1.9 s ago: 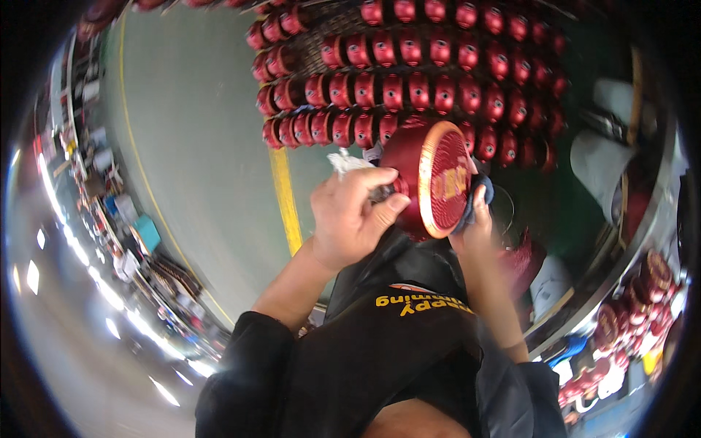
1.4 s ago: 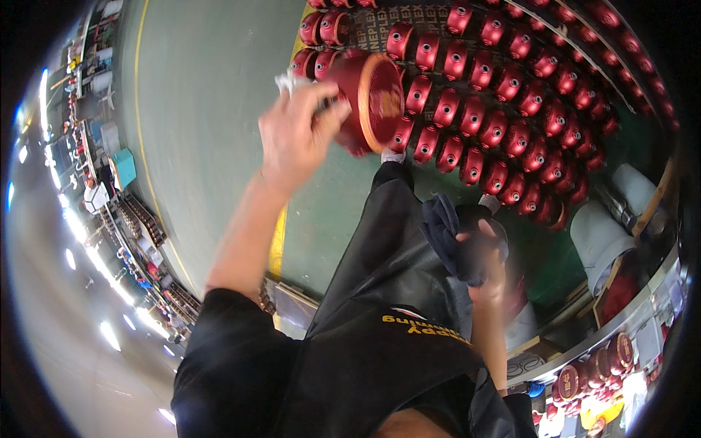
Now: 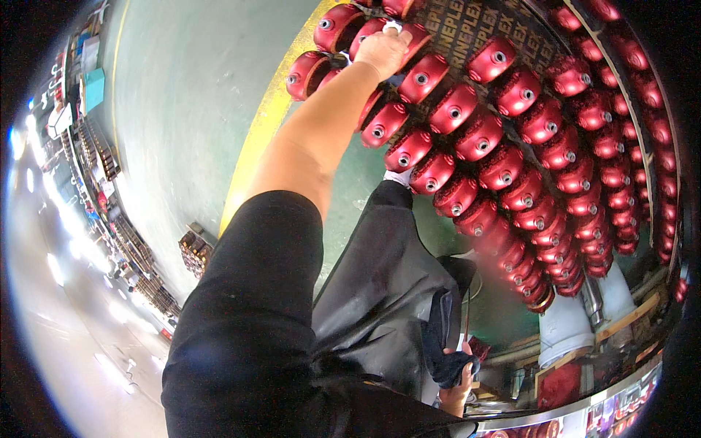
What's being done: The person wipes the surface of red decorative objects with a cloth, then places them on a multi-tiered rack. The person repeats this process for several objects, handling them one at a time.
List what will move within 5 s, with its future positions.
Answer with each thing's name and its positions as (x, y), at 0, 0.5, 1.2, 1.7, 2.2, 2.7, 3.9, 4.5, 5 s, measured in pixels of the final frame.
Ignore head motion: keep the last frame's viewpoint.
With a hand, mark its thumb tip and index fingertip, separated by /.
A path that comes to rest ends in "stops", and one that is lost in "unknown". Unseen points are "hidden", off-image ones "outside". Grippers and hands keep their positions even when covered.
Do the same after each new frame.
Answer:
red round bottle with gold rim: (410, 44) (371, 43) (374, 34) (408, 43) (408, 48) (404, 54) stops
dark blue cloth: (445, 348) (449, 342) (443, 337) (440, 336) (442, 339) (445, 344) (445, 343) (453, 393) (477, 426)
small white rag: (392, 27) (314, 8) (357, 24) (403, 30) (398, 31) (424, 60) (383, 36) (601, 348) outside
left hand: (406, 47)/(404, 39) (350, 23)/(340, 15) (366, 41)/(367, 34) (405, 51)/(410, 43) (405, 54)/(405, 47) (430, 81)/(430, 74) (388, 54)/(393, 48) (586, 358)/(590, 355) outside
right hand: (473, 365)/(466, 344) (478, 358)/(472, 338) (470, 354)/(464, 335) (467, 354)/(461, 337) (467, 357)/(460, 339) (468, 360)/(461, 342) (466, 364)/(460, 344) (471, 398)/(462, 381) (475, 431)/(478, 420)

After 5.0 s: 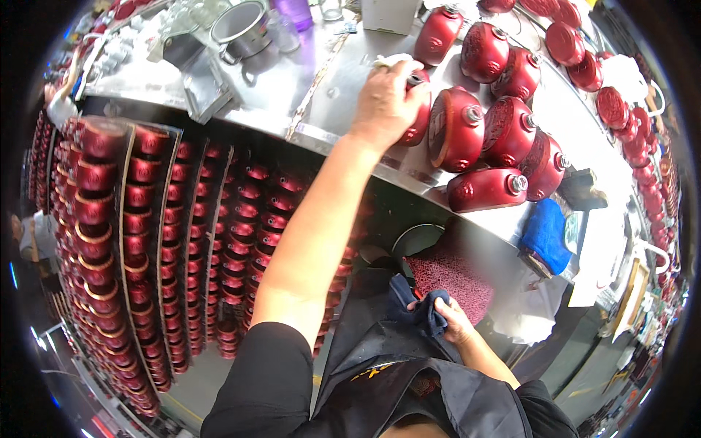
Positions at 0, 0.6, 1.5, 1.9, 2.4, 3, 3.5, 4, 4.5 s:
red round bottle with gold rim: (412, 109) (401, 96) (335, 167) (315, 225) (266, 271) (254, 338) (247, 360) (234, 377) (244, 348)
dark blue cloth: (422, 308) (420, 292) (392, 221) (364, 259) (322, 254) (297, 305) (271, 353) (360, 362) (412, 340)
small white rag: (392, 61) (360, 45) (276, 138) (238, 220) (200, 286) (208, 381) (232, 398) (228, 385) (236, 354)
left hand: (430, 88)/(422, 67) (399, 91)/(382, 72) (260, 157)/(274, 143) (247, 246)/(254, 220) (217, 303)/(212, 282) (237, 377)/(209, 367) (248, 406)/(238, 405) (235, 377)/(233, 380) (241, 348)/(239, 350)
right hand: (437, 301)/(423, 299) (440, 284)/(422, 283) (402, 230)/(403, 185) (358, 220)/(371, 167) (306, 256)/(304, 201) (282, 303)/(273, 280) (276, 342)/(276, 327) (345, 351)/(357, 347) (421, 357)/(411, 339)

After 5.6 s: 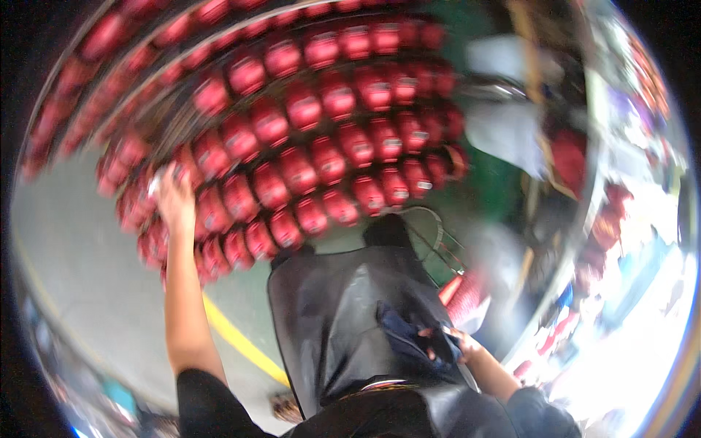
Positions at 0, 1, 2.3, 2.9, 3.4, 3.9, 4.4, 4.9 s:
red round bottle with gold rim: hidden (611, 244) (622, 222) (614, 233) (606, 238) (572, 257) (263, 371) (127, 194)
dark blue cloth: (416, 339) (519, 324) (599, 265) (599, 248) (591, 247) (556, 259) (414, 328) (414, 349)
small white rag: (157, 182) (630, 228) hidden (650, 216) (648, 229) (610, 289) (200, 391) (103, 202)
left hand: (188, 173)/(175, 162) (618, 246)/(622, 244) (653, 210)/(646, 202) (650, 231)/(646, 216) (641, 254)/(642, 232) (605, 309)/(613, 298) (286, 403)/(254, 408) (122, 197)/(113, 199)
right hand: (453, 336)/(424, 335) (531, 320)/(512, 312) (605, 272)/(597, 248) (608, 242)/(600, 226) (600, 236)/(590, 226) (562, 248)/(547, 233) (473, 325)/(434, 311) (442, 341)/(424, 340)

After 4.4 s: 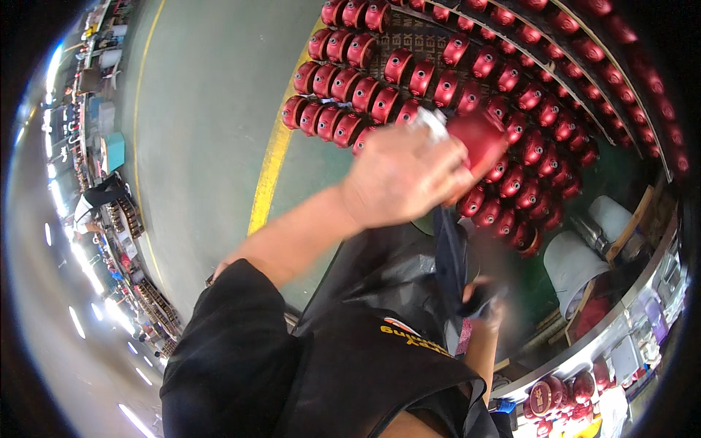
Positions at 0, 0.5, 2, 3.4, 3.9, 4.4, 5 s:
red round bottle with gold rim: (473, 151) (371, 34) (380, 56) stops
dark blue cloth: (460, 274) (420, 308) (426, 296) (426, 300) (450, 328) (481, 372) (493, 381)
small white rag: (430, 122) (353, 19) (394, 52) (422, 69) (568, 224) (615, 377) (615, 380)
left hand: (462, 175)/(450, 157) (370, 32)/(361, 26) (401, 64)/(401, 61) (432, 86)/(432, 76) (562, 243)/(569, 239) (600, 389)/(606, 382) (616, 378)/(619, 375)
right hand: (497, 303)/(478, 277) (449, 315)/(430, 310) (455, 303)/(435, 304) (449, 309)/(430, 306) (470, 334)/(448, 318) (484, 384)/(481, 363) (496, 389)/(501, 364)

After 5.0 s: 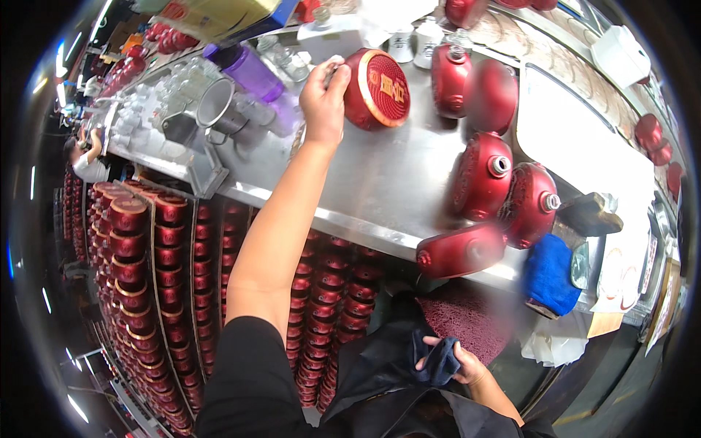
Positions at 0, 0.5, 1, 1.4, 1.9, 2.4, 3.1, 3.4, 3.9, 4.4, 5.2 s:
red round bottle with gold rim: (375, 90) (306, 283) (286, 351) (271, 362) (282, 355) (289, 377) (240, 411) (240, 377) (261, 355) (263, 356) hidden
dark blue cloth: (434, 360) (391, 312) (363, 310) (344, 336) (350, 318) (341, 332) (342, 380) (395, 386) (388, 389) (393, 384) (395, 382)
small white rag: (299, 151) (251, 256) (233, 345) (226, 352) (236, 371) (257, 388) (248, 405) (237, 377) (253, 359) (255, 360) (278, 308)
left hand: (346, 67)/(343, 60) (245, 287)/(254, 258) (248, 378)/(240, 347) (240, 380)/(234, 354) (266, 374)/(252, 358) (279, 393)/(268, 385) (254, 405)/(249, 404) (243, 371)/(241, 372) (258, 353)/(256, 354) (261, 352)/(258, 354) (287, 311)/(288, 307)
right hand: (460, 343)/(427, 339) (408, 313)/(408, 260) (347, 300)/(345, 276) (326, 337)/(325, 297) (334, 311)/(332, 294) (333, 326)/(324, 324) (330, 365)/(336, 368) (379, 371)/(392, 374) (377, 381)/(393, 378) (381, 373)/(397, 372) (399, 372)/(399, 376)

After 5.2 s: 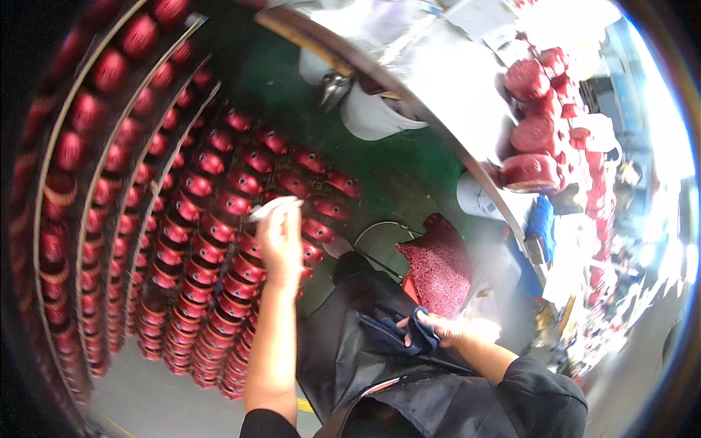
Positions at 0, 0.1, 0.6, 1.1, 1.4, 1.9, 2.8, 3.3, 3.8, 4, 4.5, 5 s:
red round bottle with gold rim: (529, 173) (529, 173) (537, 178) (513, 164) (475, 172) (423, 178) (303, 299) (166, 338) (150, 293) (157, 290) (161, 292) (168, 270)
dark blue cloth: (403, 333) (419, 323) (466, 296) (502, 248) (501, 211) (476, 188) (354, 265) (303, 328) (369, 328) (370, 326) (374, 322) (378, 323)
small white rag: (274, 207) (392, 150) (550, 144) (527, 117) (506, 116) (418, 119) (222, 371) (151, 366) (136, 311) (141, 304) (145, 304) (151, 274)
left hand: (293, 213)/(293, 207) (412, 168)/(412, 161) (552, 180)/(558, 166) (531, 128)/(520, 117) (514, 139)/(497, 123) (427, 150)/(408, 126) (282, 381)/(249, 373) (170, 363)/(161, 364) (143, 301)/(138, 304) (150, 295)/(144, 298) (155, 292)/(149, 298) (164, 269)/(158, 269)
right hand: (419, 315)/(399, 327) (438, 304)/(414, 317) (481, 282)/(454, 291) (528, 242)/(499, 224) (506, 204)/(499, 176) (480, 167)/(450, 154) (350, 271)/(320, 256) (317, 304)/(304, 297) (376, 301)/(366, 310) (377, 299)/(371, 306) stops

